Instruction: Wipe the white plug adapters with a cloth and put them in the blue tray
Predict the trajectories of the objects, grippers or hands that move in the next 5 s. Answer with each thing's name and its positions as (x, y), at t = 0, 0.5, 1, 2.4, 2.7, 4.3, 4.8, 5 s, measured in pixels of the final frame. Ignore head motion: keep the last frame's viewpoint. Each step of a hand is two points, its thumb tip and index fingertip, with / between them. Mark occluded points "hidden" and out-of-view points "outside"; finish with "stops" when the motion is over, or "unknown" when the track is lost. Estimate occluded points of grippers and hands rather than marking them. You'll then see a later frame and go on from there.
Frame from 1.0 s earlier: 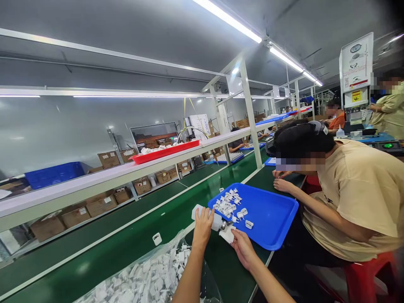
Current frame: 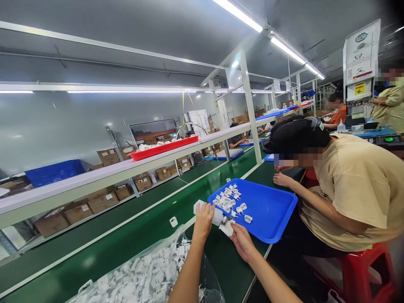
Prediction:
white cloth: (227, 229) (228, 225) (227, 226) (244, 279) (244, 276) (254, 280) (258, 279) (243, 258)
white plastic dispenser bottle with metal cap: (211, 213) (202, 210) stops
left hand: (216, 216)/(215, 206) (206, 207)/(201, 205) (203, 205)/(196, 205) (241, 283)/(244, 296) (240, 281)/(241, 295) (253, 285)/(255, 301) (251, 295)/(245, 283) (211, 280)/(213, 265)
right hand: (230, 219)/(227, 218) (231, 220)/(228, 218) (231, 220)/(227, 218) (254, 267)/(249, 271) (262, 268)/(254, 266) (266, 298)/(266, 281) (260, 269)/(258, 266) (241, 247)/(240, 248)

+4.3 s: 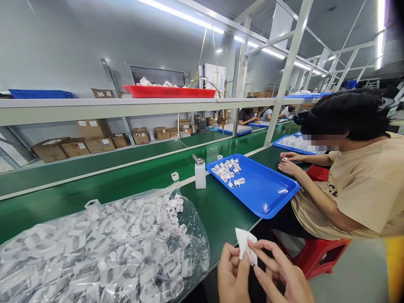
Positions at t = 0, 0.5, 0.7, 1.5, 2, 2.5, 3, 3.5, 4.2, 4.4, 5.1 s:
white cloth: (246, 245) (249, 245) (234, 223) (226, 217) (226, 214) (225, 209) (220, 229) (215, 224) (256, 228) (246, 229) (235, 245)
white plug adapter: hidden hidden hidden (188, 229) (214, 226) (215, 224) (216, 229) (214, 229) (216, 223) (219, 214) (223, 237)
left hand: (247, 251)/(242, 261) (240, 256)/(234, 245) (200, 234)/(204, 223) (184, 242)/(190, 241) (209, 230)/(215, 223) (213, 228)/(210, 218) (210, 232)/(219, 233) (209, 234)/(220, 232) (218, 229)/(218, 223) (220, 218)/(216, 210) (220, 240)/(218, 230)
right hand: (258, 263)/(257, 248) (254, 238)/(249, 233) (236, 214)/(232, 214) (227, 208)/(224, 208) (228, 205)/(225, 207) (227, 207)/(222, 204) (225, 238)/(213, 224) (220, 225)/(210, 221) (257, 223)/(255, 235) (252, 229)/(241, 228) (235, 247)/(229, 233)

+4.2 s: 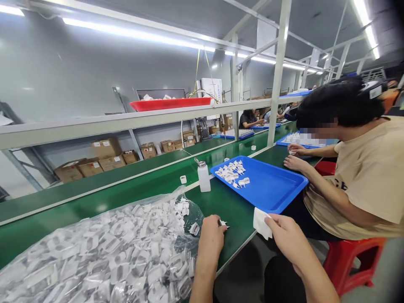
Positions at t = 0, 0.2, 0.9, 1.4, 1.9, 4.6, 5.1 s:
white cloth: (262, 223) (249, 223) (238, 236) (247, 232) (255, 227) hidden hidden
white plug adapter: (222, 223) (222, 211) (225, 230) (233, 233) (233, 231) (218, 230) (221, 227)
left hand: (224, 228)/(224, 223) (223, 215)/(220, 208) (223, 233)/(221, 224) (228, 234)/(231, 220) (228, 232)/(230, 221) (220, 230)/(219, 222) (220, 238)/(227, 221)
right hand: (263, 218)/(263, 231) (255, 221)/(246, 223) (237, 236)/(232, 227) (252, 242)/(242, 226) (259, 240)/(252, 227) unknown

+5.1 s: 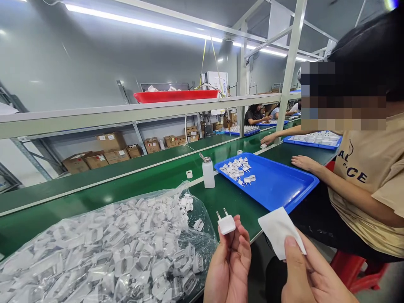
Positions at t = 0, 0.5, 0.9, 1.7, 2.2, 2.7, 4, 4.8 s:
white cloth: hidden (261, 232) (272, 229) (265, 230) (250, 237) (264, 221) (265, 211) (234, 206)
white plug adapter: (226, 224) (236, 233) (251, 237) (236, 234) (238, 238) (241, 230) (265, 193) (265, 193)
left hand: (225, 235)/(232, 218) (230, 231)/(235, 220) (245, 241)/(242, 226) (236, 237)/(225, 225) (241, 233)/(244, 226) (241, 224)/(242, 225) (220, 197)/(225, 203) (210, 209)/(218, 219)

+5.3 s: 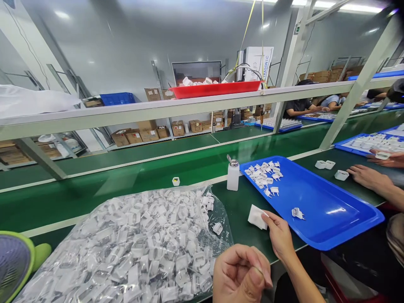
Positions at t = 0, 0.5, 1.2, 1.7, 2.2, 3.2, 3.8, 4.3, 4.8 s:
white cloth: (258, 217) (258, 218) (258, 217) (259, 211) (258, 206) (262, 209) stops
white plastic dispenser bottle with metal cap: (233, 176) (233, 176) (233, 176) (233, 172) (244, 177) (246, 188) (248, 187) stops
left hand: (261, 270)/(261, 273) outside (277, 252)/(289, 272) (236, 169)/(229, 166) (247, 182)/(245, 173) (242, 191)/(248, 182) (243, 188)/(251, 181) (244, 183)/(256, 179) (243, 186)/(255, 178)
right hand: (261, 212)/(258, 212) (261, 213)/(259, 212) (262, 212)/(258, 209) (265, 206)/(258, 206) (266, 203)/(263, 199) stops

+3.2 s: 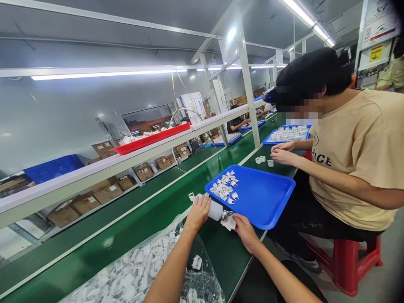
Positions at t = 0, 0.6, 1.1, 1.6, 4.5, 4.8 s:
white plastic dispenser bottle with metal cap: (213, 209) (213, 208) (214, 206) (214, 206) (198, 201) (198, 201)
white plug adapter: (197, 263) (197, 263) (197, 263) (197, 263) hidden (227, 254)
left hand: (211, 214)/(213, 203) (210, 210)/(215, 201) stops

